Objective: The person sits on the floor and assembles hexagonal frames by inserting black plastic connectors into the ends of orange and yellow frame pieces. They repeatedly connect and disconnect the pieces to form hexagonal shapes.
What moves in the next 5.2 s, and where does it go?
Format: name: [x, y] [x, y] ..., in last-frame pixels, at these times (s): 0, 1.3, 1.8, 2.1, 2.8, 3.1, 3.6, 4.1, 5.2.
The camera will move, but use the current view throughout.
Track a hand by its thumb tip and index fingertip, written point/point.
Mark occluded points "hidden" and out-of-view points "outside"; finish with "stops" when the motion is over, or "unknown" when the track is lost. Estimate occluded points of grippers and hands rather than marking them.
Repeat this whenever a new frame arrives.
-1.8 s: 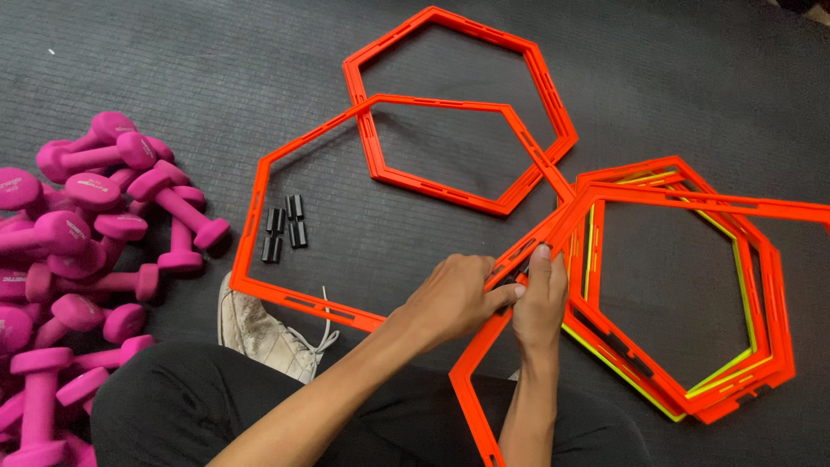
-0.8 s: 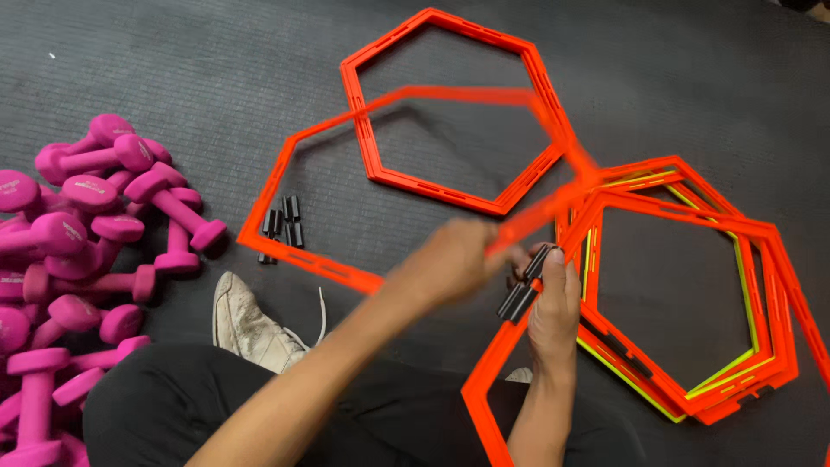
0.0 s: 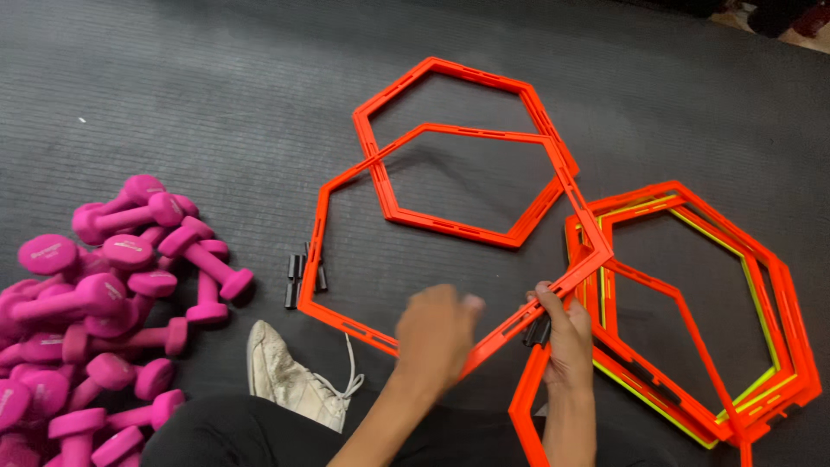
orange hexagonal frame: [449, 244] [449, 139] [466, 148] [466, 147] [467, 151] [474, 153] stops
orange hexagonal frame: [629, 389] [640, 358] [613, 321] [610, 315] [599, 317] [602, 351] [610, 386] [679, 305] [509, 161]
black plastic connector: [539, 330] [542, 313] [501, 306] [498, 307] [488, 306] [486, 304] [479, 303] hidden [368, 253]
left hand: [469, 299]/[452, 316] [370, 194]/[395, 205] [381, 147]/[393, 164] [378, 137]/[388, 155] [389, 155]/[367, 144] [484, 237]/[472, 242] [481, 313]/[479, 343] [474, 321]/[489, 339] [376, 292]/[387, 273]
right hand: [541, 286]/[541, 287] [553, 279]/[541, 278] [506, 271]/[495, 275] [502, 272]/[489, 276] [509, 271]/[482, 279] [508, 272]/[483, 278] [491, 284]/[467, 291] [487, 277]/[474, 269] [424, 390]/[423, 408]

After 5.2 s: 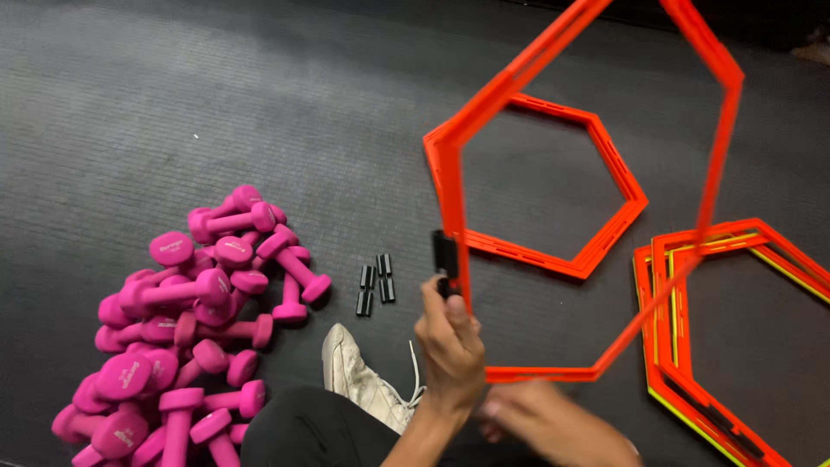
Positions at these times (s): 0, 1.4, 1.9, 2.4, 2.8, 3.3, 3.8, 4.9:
orange hexagonal frame: [590, 188] [728, 281] [571, 255] [563, 278] [538, 267] [522, 268] [533, 277] [513, 284]
black plastic connector: [446, 265] [774, 465] [739, 446] [695, 374] [669, 369] [649, 355] [649, 348] [644, 360]
left hand: [455, 301]/[460, 286] outside [645, 457]/[640, 425] outside/[649, 421] outside/[635, 434] [641, 448]/[607, 440] [644, 444]/[640, 414] [625, 380]/[637, 402]
right hand: [486, 403]/[483, 421] outside/[722, 439] [776, 423]/[714, 451] [728, 350]/[686, 373] [702, 331]/[646, 339] [674, 319]/[640, 336] [677, 322]/[628, 325] [682, 339]/[625, 340]

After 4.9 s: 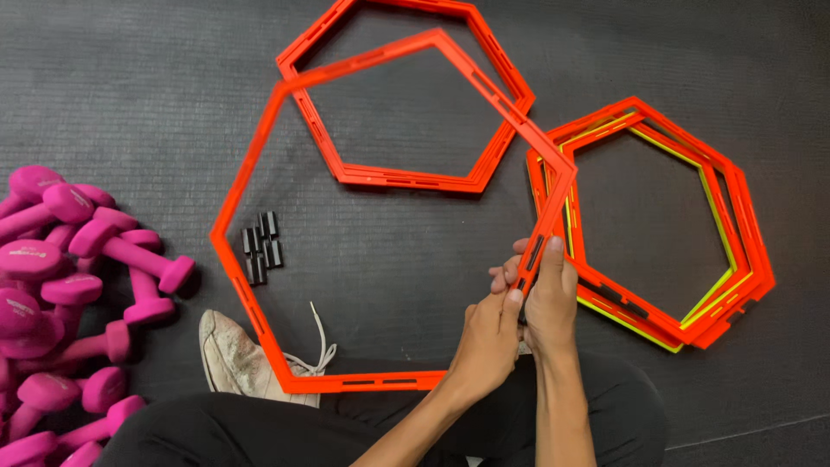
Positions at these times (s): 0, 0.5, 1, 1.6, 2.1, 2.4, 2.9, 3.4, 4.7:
orange hexagonal frame: [393, 218] [394, 228] [382, 218] [377, 233] [366, 220] [366, 226] [358, 218] [358, 217] [122, 148]
black plastic connector: [532, 266] [537, 280] [528, 276] [525, 278] [522, 279] [521, 280] [519, 276] [525, 272] [476, 196]
left hand: [516, 291]/[531, 308] [521, 303]/[512, 316] [517, 308]/[530, 304] [511, 316]/[514, 314] [509, 319]/[516, 318] [512, 327]/[517, 341] [501, 326]/[499, 345] [495, 327]/[502, 342] [456, 232]/[454, 171]
right hand: [562, 237]/[514, 250] [566, 235]/[516, 242] [555, 234]/[520, 249] [537, 242]/[514, 259] [537, 243]/[513, 261] [548, 239]/[516, 255] [549, 250]/[505, 278] [546, 252]/[508, 281] [513, 178]/[449, 190]

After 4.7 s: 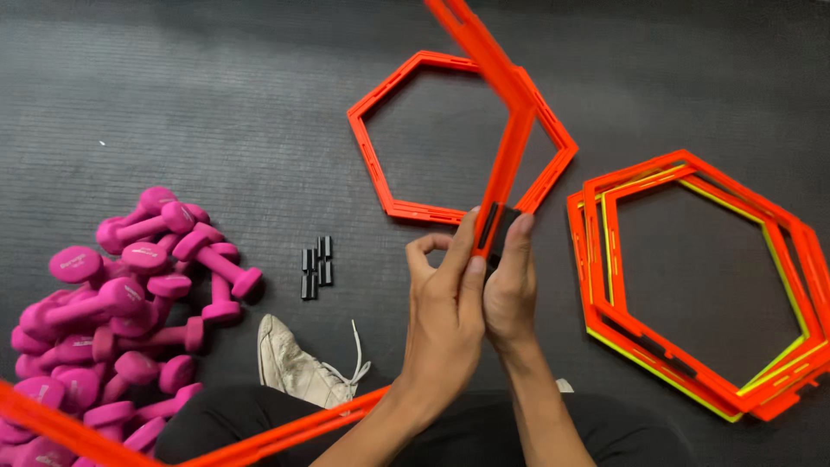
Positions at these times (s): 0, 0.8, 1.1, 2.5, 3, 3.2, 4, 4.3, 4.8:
orange hexagonal frame: [233, 182] [236, 271] [229, 263] [249, 258] [243, 258] [274, 274] [313, 229] [298, 217] [388, 231]
black plastic connector: [498, 235] [448, 265] [451, 267] [447, 279] [452, 290] [443, 300] [299, 275] stops
left hand: [475, 263]/[477, 212] [444, 296]/[445, 301] [446, 297]/[445, 313] [454, 316]/[463, 329] [456, 325]/[461, 339] [456, 324]/[454, 279] [451, 313]/[448, 319] [460, 312]/[460, 311] [474, 324]/[469, 333]
right hand: [530, 221]/[476, 229] [471, 244]/[439, 278] [474, 247]/[445, 284] [493, 257]/[469, 293] [478, 303]/[468, 283] [471, 270]/[449, 284] [342, 256]/[343, 246] [417, 241]/[399, 247] [536, 246]/[528, 251]

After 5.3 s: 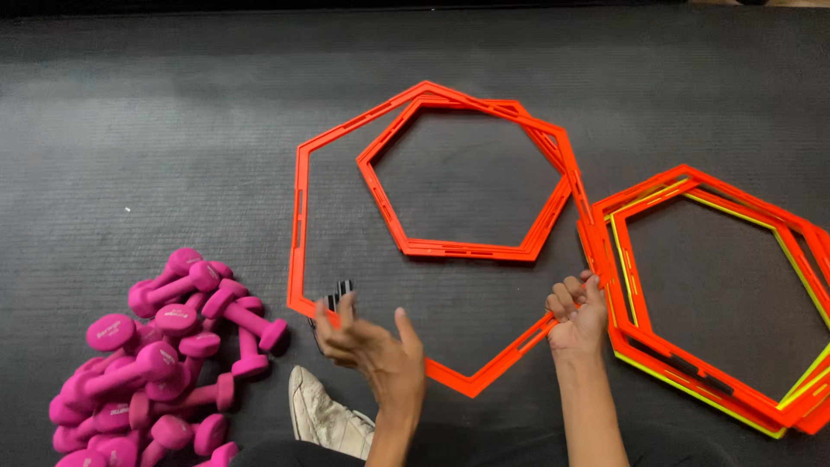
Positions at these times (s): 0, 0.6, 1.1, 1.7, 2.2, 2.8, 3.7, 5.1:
orange hexagonal frame: [441, 233] [448, 228] [444, 209] [478, 176] [483, 157] [476, 169] [480, 174] [480, 174]
orange hexagonal frame: [724, 294] [724, 294] [724, 294] [724, 294] [724, 294] [724, 294] [737, 300] [446, 260]
yellow hexagonal frame: [716, 294] [716, 294] [716, 294] [716, 294] [716, 294] [716, 294] [726, 294] [449, 264]
left hand: [401, 314]/[353, 302] [387, 308]/[375, 298] [345, 293]/[364, 301] [405, 274]/[386, 254] [413, 235]/[393, 223] [410, 239]/[405, 236] [406, 237]/[395, 228] [333, 279]/[344, 300]
right hand: [597, 274]/[586, 280] [585, 274]/[575, 281] [573, 278]/[572, 280] [568, 258]/[576, 259] [549, 225]/[562, 224] [538, 237]/[563, 228] [593, 259]/[613, 267] [401, 356]/[421, 350]

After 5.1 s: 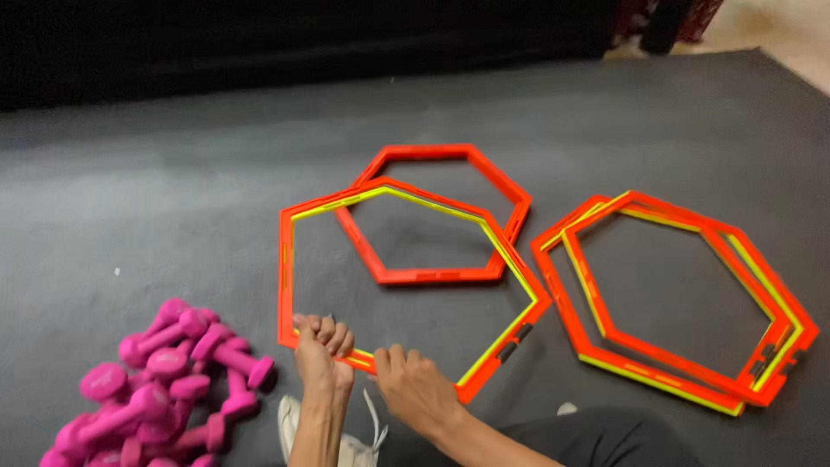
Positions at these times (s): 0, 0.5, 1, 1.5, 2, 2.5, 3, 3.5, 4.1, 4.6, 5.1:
orange hexagonal frame: [412, 285] [387, 251] [362, 261] [333, 287] [287, 305] [194, 398] [178, 430] [274, 341] [590, 371] [578, 376] [592, 351]
yellow hexagonal frame: [412, 287] [387, 251] [362, 260] [330, 283] [279, 296] [198, 435] [190, 453] [222, 464] [246, 462] [256, 451] outside
left hand: [307, 308]/[318, 325] [264, 320]/[287, 340] [219, 358]/[273, 365] [227, 351]/[280, 368] [436, 336]/[437, 341] [406, 346]/[409, 357] [401, 345]/[401, 361] [386, 345]/[394, 358] [390, 334]/[403, 348] [412, 327]/[413, 317] [415, 335]/[411, 324]
right hand: [372, 371]/[390, 363] [485, 314]/[492, 316] [483, 306]/[474, 309] [463, 329]/[463, 336] [446, 345]/[448, 352] [410, 366]/[402, 368] [412, 397]/[419, 384] [416, 386]/[420, 400] [430, 373]/[431, 393] [418, 371]/[407, 367] [415, 392]/[409, 384]

